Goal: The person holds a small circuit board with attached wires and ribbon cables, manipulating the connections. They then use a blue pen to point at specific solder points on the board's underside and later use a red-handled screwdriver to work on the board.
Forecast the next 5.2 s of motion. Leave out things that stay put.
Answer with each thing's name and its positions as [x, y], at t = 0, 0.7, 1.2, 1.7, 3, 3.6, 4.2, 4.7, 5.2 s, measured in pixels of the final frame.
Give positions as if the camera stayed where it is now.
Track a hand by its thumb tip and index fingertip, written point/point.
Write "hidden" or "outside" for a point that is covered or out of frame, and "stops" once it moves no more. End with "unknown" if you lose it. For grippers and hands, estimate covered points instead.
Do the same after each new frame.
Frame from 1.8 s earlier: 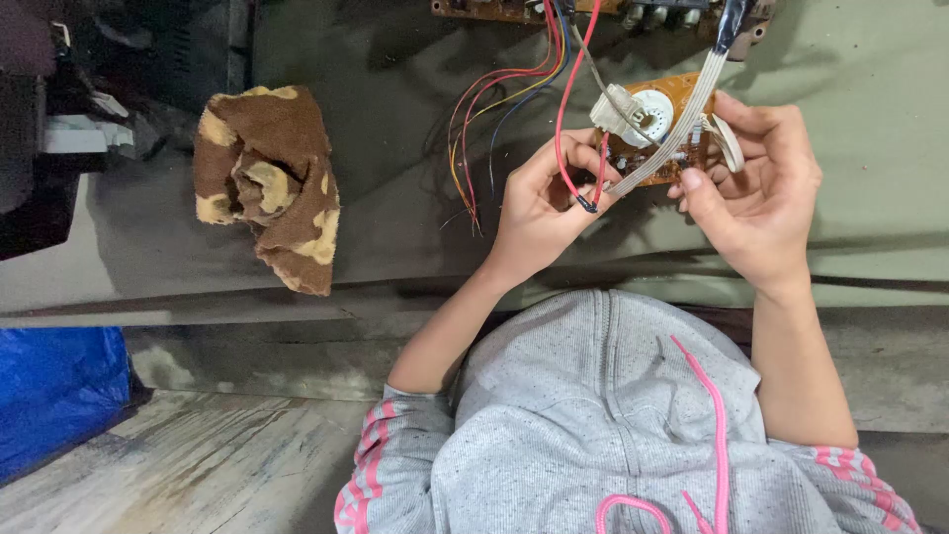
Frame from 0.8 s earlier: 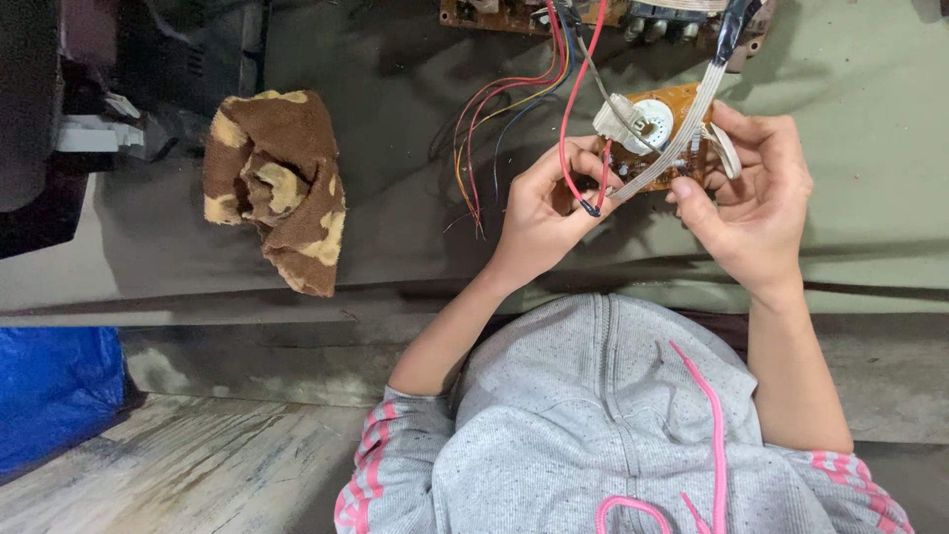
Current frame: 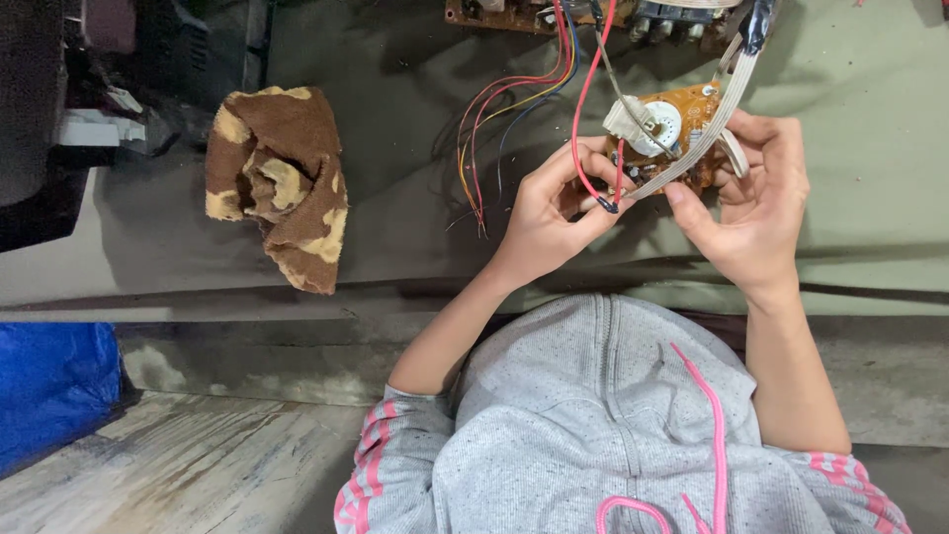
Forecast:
right hand: [672, 188]/[730, 130] [671, 185]/[731, 134] [672, 190]/[729, 129] [665, 190]/[727, 135] [672, 197]/[714, 162] [667, 200]/[713, 168] [659, 201]/[705, 170] [690, 201]/[737, 173] [696, 197]/[747, 172]

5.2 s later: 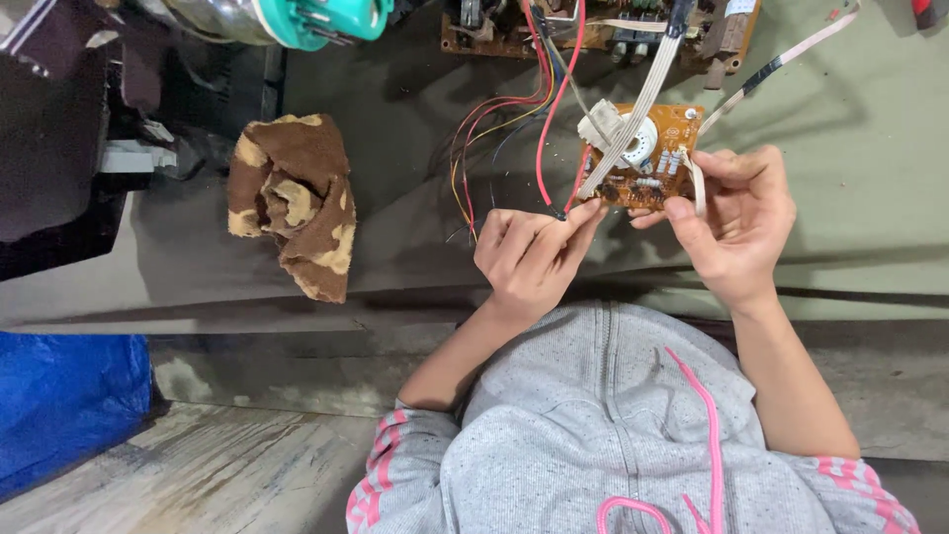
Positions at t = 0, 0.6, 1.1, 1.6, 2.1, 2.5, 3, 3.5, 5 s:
left hand: [600, 207]/[593, 212] [591, 200]/[562, 149] [599, 201]/[573, 148] [595, 200]/[570, 148] [594, 200]/[571, 149] [593, 199]/[572, 150] [592, 207]/[579, 155] [585, 204]/[575, 158] [580, 202]/[575, 160]
right hand: [668, 203]/[714, 178] [676, 198]/[710, 170] [671, 191]/[711, 168] [669, 193]/[710, 171] [668, 193]/[701, 166] [668, 195]/[704, 170] [676, 188]/[702, 161] [711, 182]/[716, 158] [713, 184]/[715, 156]

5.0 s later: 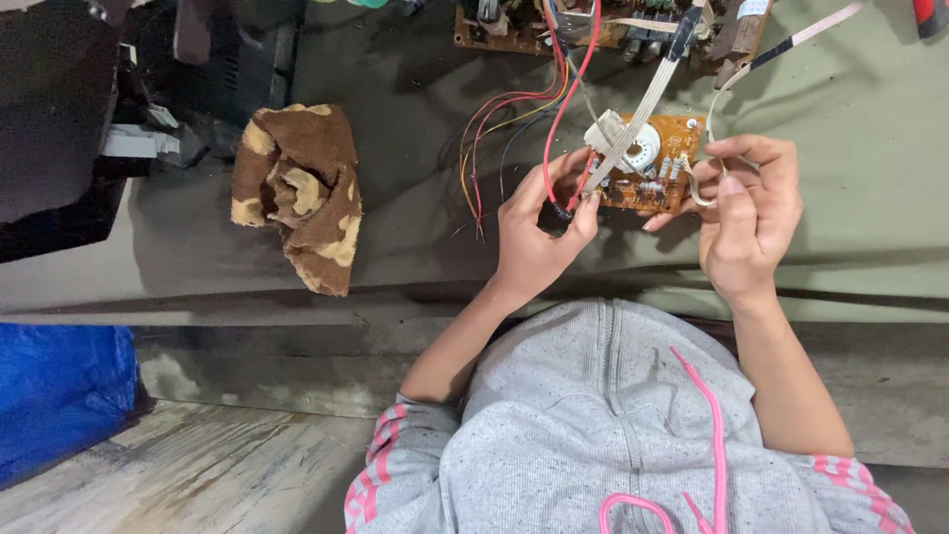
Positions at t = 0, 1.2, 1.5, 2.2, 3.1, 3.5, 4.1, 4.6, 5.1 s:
small orange circuit board with wires: [647, 162] [604, 175] [603, 176] [603, 177] [613, 168] [611, 169] [627, 162] stops
left hand: [593, 195]/[590, 153] [563, 190]/[553, 138] [565, 191]/[551, 142] [560, 192]/[551, 141] [562, 183]/[552, 135] [568, 187]/[557, 135] [581, 208]/[570, 139] stops
right hand: [726, 179]/[728, 152] [657, 205]/[621, 178] [659, 203]/[623, 180] [661, 201]/[626, 187] [671, 209]/[652, 179] [665, 205]/[647, 176] [689, 204]/[703, 160] [666, 206]/[698, 161] [667, 200]/[699, 160]

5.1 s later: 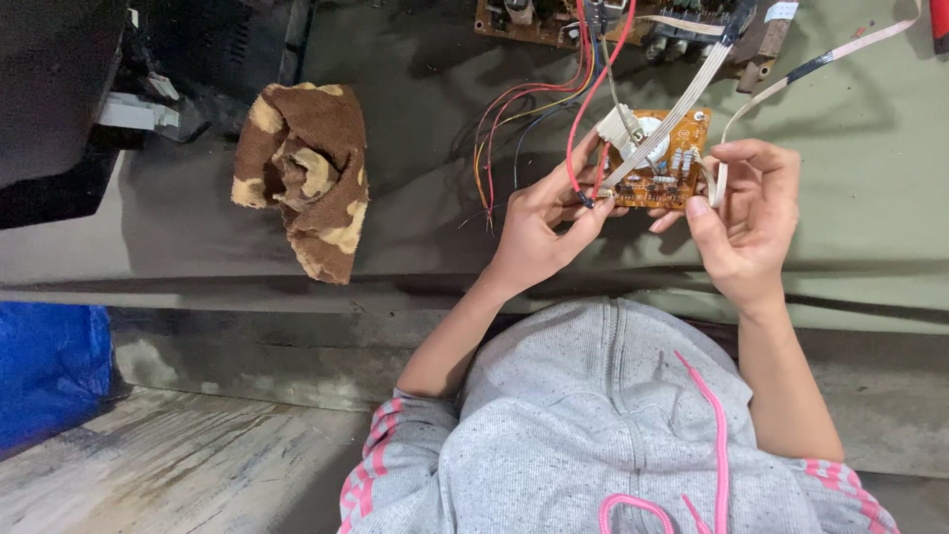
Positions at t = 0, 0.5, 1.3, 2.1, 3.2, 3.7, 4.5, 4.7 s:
small orange circuit board with wires: [657, 159] [656, 158] [656, 160] [656, 160] [657, 159] [662, 165] [686, 165] [684, 166]
left hand: [606, 205]/[597, 134] [607, 207]/[598, 135] [609, 206]/[598, 133] [610, 205]/[596, 135] [614, 206]/[600, 133] [635, 220]/[607, 112] [668, 220]/[649, 95] [661, 216]/[645, 91]
right hand: [691, 200]/[726, 161] [698, 191]/[729, 158] [680, 205]/[727, 168] [669, 209]/[720, 172] [665, 207]/[717, 162] [694, 198]/[728, 159] [686, 213]/[751, 145] [683, 214]/[751, 147]

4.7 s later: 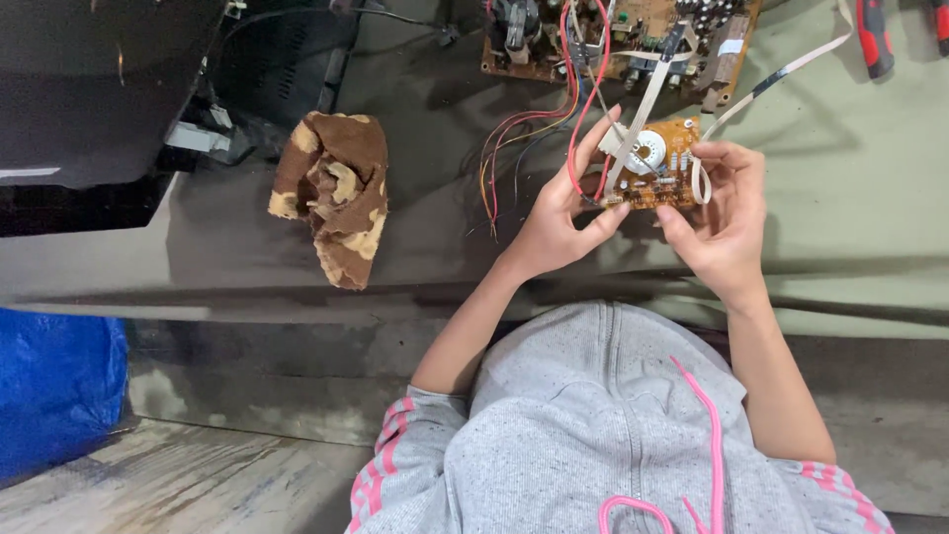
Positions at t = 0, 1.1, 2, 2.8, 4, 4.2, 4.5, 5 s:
left hand: [635, 204]/[614, 102] [614, 210]/[608, 114] [629, 212]/[606, 121] [629, 209]/[604, 121] [610, 199]/[621, 138] [606, 188]/[616, 135] [607, 182]/[614, 133] [607, 186]/[608, 140]
right hand: [657, 208]/[708, 149] [663, 201]/[701, 159] [652, 210]/[699, 165] [650, 206]/[694, 165] [715, 195]/[712, 168] [706, 196]/[711, 166] stops

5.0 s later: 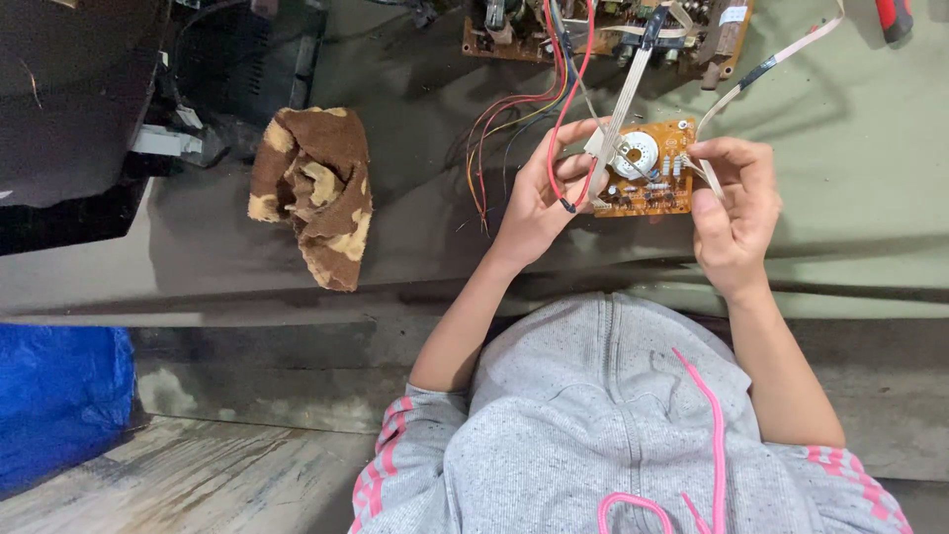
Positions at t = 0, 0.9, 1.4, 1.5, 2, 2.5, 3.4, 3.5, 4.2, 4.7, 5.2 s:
left hand: [599, 180]/[599, 128] [599, 181]/[597, 129] [597, 177]/[600, 127] [599, 176]/[602, 127] [595, 175]/[597, 130] [587, 168]/[597, 126] [602, 189]/[599, 129] [602, 189]/[599, 129] [608, 193]/[600, 133] [607, 191]/[601, 129] [619, 219]/[610, 109]
right hand: [706, 189]/[707, 153] [704, 193]/[705, 154] [701, 190]/[702, 154] [701, 194]/[704, 154] [699, 192]/[705, 156] [700, 192]/[701, 156] [689, 192]/[695, 156] [690, 193]/[696, 157] [690, 194]/[697, 158] [689, 194]/[697, 158] [677, 196]/[701, 160]

